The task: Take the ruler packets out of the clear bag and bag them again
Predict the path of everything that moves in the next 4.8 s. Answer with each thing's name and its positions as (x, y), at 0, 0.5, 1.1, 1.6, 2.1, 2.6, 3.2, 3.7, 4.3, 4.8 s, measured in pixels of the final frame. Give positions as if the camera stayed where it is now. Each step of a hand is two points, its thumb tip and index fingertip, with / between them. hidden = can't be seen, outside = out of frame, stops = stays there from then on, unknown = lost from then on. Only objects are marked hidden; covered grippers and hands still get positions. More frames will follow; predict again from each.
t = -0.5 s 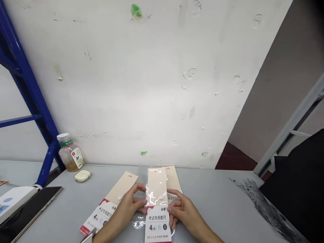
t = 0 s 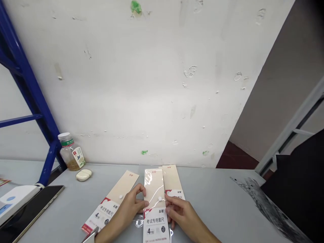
ruler packet in clear sleeve: (155, 207) (116, 200) (115, 201) (116, 202) (115, 197) (114, 193) stops
clear plastic bag: hidden (142, 197) (142, 197) (142, 197) (142, 197) (144, 195) (141, 208) (145, 209) (146, 214) (145, 216)
cream and red ruler packet: (173, 186) (173, 186) (173, 186) (173, 186) (173, 186) (173, 186) (175, 190) (175, 197) (166, 209) (163, 211)
left hand: (151, 201)/(143, 197) (119, 186)/(120, 184) (123, 192)/(120, 189) (124, 191)/(120, 192) (110, 222)/(113, 204) (144, 198)/(146, 192) (148, 193)/(151, 190) (148, 192)/(148, 195) (152, 198)/(152, 203) (152, 200)/(151, 207)
right hand: (165, 208)/(159, 201) (183, 187)/(178, 184) (183, 187)/(179, 184) (182, 187)/(178, 186) (182, 187)/(177, 189) (177, 195)/(179, 185) (178, 193)/(182, 189) (180, 186)/(179, 181) (172, 196)/(171, 191) (170, 201)/(169, 195)

